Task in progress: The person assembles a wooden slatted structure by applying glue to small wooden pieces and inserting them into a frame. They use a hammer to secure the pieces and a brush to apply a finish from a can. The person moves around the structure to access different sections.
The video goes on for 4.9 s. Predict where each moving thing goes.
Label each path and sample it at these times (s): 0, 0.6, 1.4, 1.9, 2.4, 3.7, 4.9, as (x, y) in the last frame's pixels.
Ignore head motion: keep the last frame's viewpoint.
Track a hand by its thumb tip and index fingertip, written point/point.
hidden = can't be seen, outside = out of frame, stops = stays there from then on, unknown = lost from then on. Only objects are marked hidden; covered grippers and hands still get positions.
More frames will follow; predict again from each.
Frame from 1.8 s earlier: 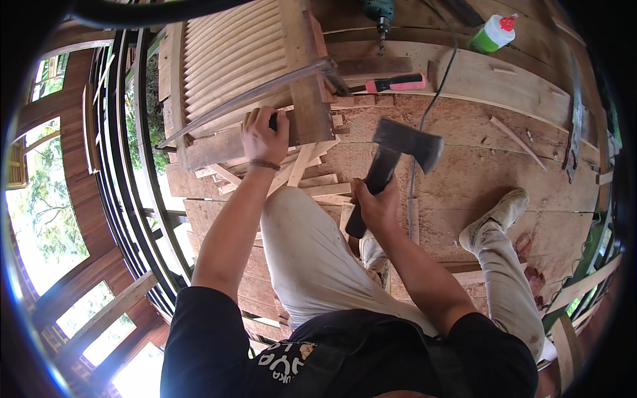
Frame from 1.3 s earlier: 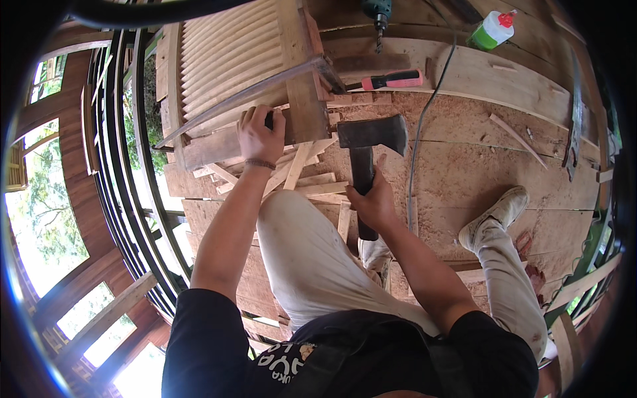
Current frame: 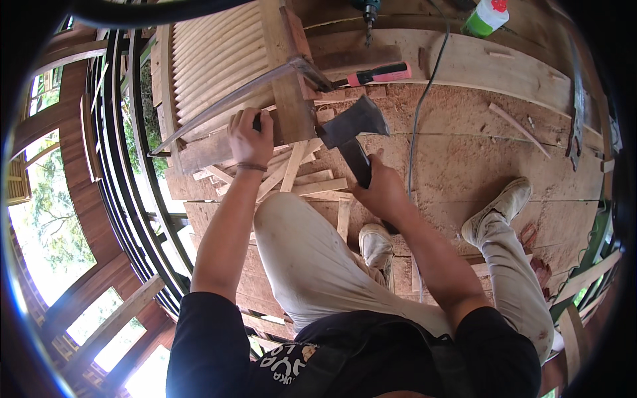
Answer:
black-handled hatchet: (351, 144) (360, 141) (400, 147) (427, 142) stops
left hand: (264, 114)/(261, 115) (262, 115)/(258, 117) (260, 115)/(257, 116) (257, 116)/(256, 117) (258, 118)/(257, 118) (272, 113)/(269, 114) outside/(398, 395)
right hand: (359, 182)/(370, 165) (357, 185)/(370, 160) (400, 180)/(408, 162) (333, 161)/(337, 134) (305, 170)/(314, 130) (345, 165)/(335, 140) unknown

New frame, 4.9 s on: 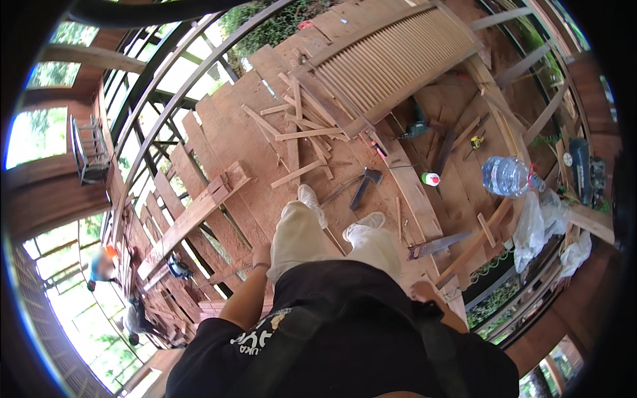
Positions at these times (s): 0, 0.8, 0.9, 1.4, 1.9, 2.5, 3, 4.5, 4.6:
left hand: (273, 247)/(270, 249) (38, 287)/(36, 292) (36, 249)/(32, 256) (73, 67)/(71, 62) (168, 149)/(169, 152) (164, 82)/(166, 87) (183, 40)/(184, 45) outside outside
right hand: (410, 287)/(409, 289) (363, 168)/(364, 168) (357, 171)/(357, 169) (314, 136)/(314, 139) (281, 109)/(281, 112) (263, 104)/(265, 107) (292, 53)/(292, 56) outside outside

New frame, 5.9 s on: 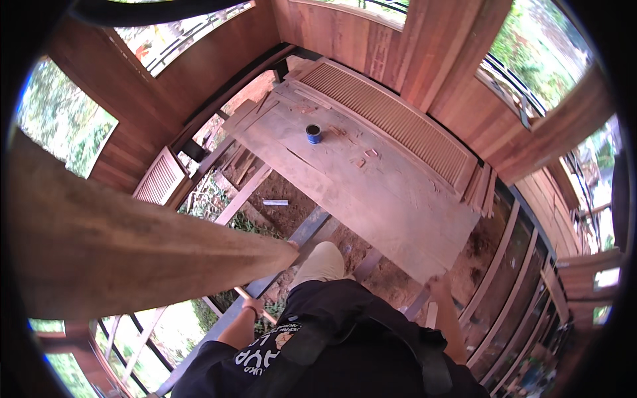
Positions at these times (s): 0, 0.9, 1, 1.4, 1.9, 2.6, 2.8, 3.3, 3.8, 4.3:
open blue can: (314, 134) (314, 134) (314, 134) (310, 154) (350, 187) (407, 342) (391, 379) outside outside outside
left hand: (261, 309)/(258, 307) (335, 176)/(336, 180) (348, 177)/(350, 180) (355, 152)/(359, 155) (358, 174)/(356, 208) (401, 317)/(410, 353) (388, 353)/(393, 386) outside outside outside
right hand: (428, 282)/(429, 281) (328, 143)/(327, 141) (324, 146)/(319, 139) (315, 153)/(315, 150) (344, 170)/(345, 174) (374, 328)/(383, 332) (362, 373)/(362, 374) outside (298, 377)/(296, 375) outside

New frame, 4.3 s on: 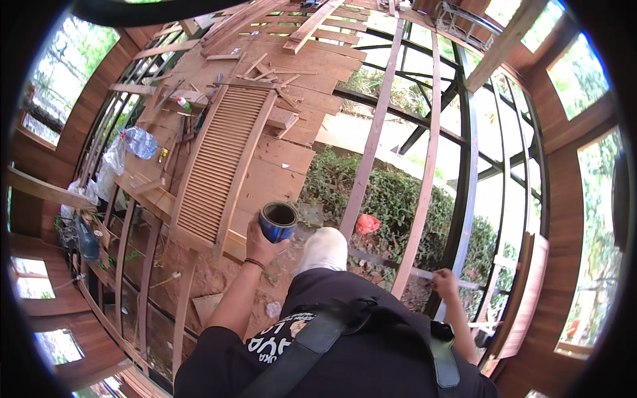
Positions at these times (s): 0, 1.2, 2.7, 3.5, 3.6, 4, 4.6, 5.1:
open blue can: (278, 222) (358, 38) (259, 1) (245, 40) (248, 43) (266, 70) (258, 77) (258, 78)
left hand: (287, 242)/(259, 212) (364, 72)/(348, 50) (276, 8)/(257, 15) (251, 34)/(248, 46) (253, 37)/(251, 50) (265, 62)/(266, 71) (254, 67)/(257, 76) (255, 68)/(257, 78)
right hand: (435, 275)/(435, 276) (388, 60)/(386, 62) (274, 9)/(273, 13) (228, 65)/(230, 65) (229, 70)/(230, 71) (230, 88)/(231, 92) (233, 81)/(230, 86) (234, 79)/(230, 85)

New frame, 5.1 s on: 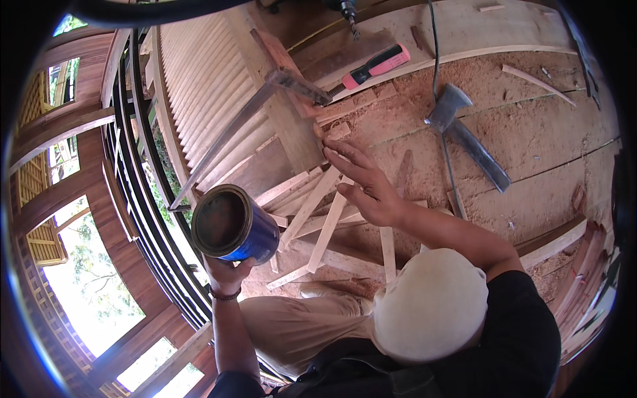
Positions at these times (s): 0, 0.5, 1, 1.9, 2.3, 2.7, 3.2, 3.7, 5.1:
open blue can: (235, 227) (236, 219) (242, 214) (335, 237) (335, 227) (323, 216) (317, 214) (320, 213) (325, 214)
left hand: (251, 258)/(217, 224) (252, 253)/(218, 219) (263, 247)/(226, 209) (333, 269)/(326, 205) (338, 258)/(332, 194) (323, 251)/(301, 187) (319, 252)/(293, 185) (321, 250)/(297, 185) (324, 252)/(304, 185)
right hand: (341, 185)/(327, 148) (351, 171)/(337, 137) (354, 183)/(327, 142) (352, 252)/(350, 248) (338, 230)/(338, 230) (344, 213)/(343, 211) (338, 156)/(333, 144) (342, 183)/(330, 146) (348, 189)/(330, 142)

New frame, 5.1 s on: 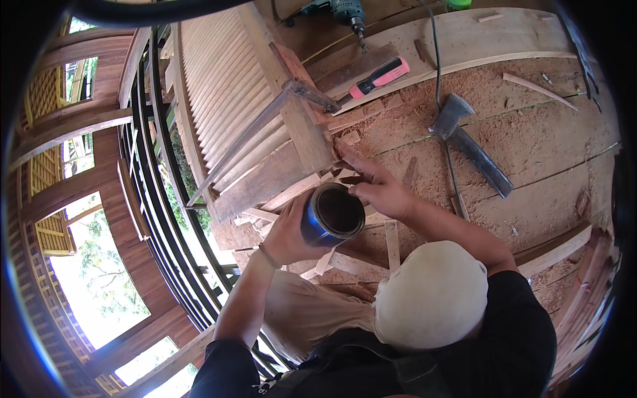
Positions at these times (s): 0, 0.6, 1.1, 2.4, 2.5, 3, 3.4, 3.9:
open blue can: (331, 215) (335, 216) (333, 216) (439, 183) (481, 183) hidden hidden hidden
louvered wooden shutter with bar clamp: (234, 99) (234, 99) (234, 99) (234, 99) (234, 99) (234, 99) (220, 90) (210, 86)
left hand: (330, 251)/(313, 187) (330, 249)/(317, 188) (328, 251)/(315, 188) (331, 216)/(328, 195) (297, 205)/(292, 205) (230, 209)/(236, 201) (220, 202)/(227, 197) (206, 205)/(212, 202)
right hand: (353, 192)/(337, 148) (353, 191)/(340, 143) (353, 192)/(333, 143) (440, 209)/(444, 147) (478, 201)/(499, 144) (544, 207)/(559, 183) (454, 175)/(465, 144) (336, 121)/(350, 123)

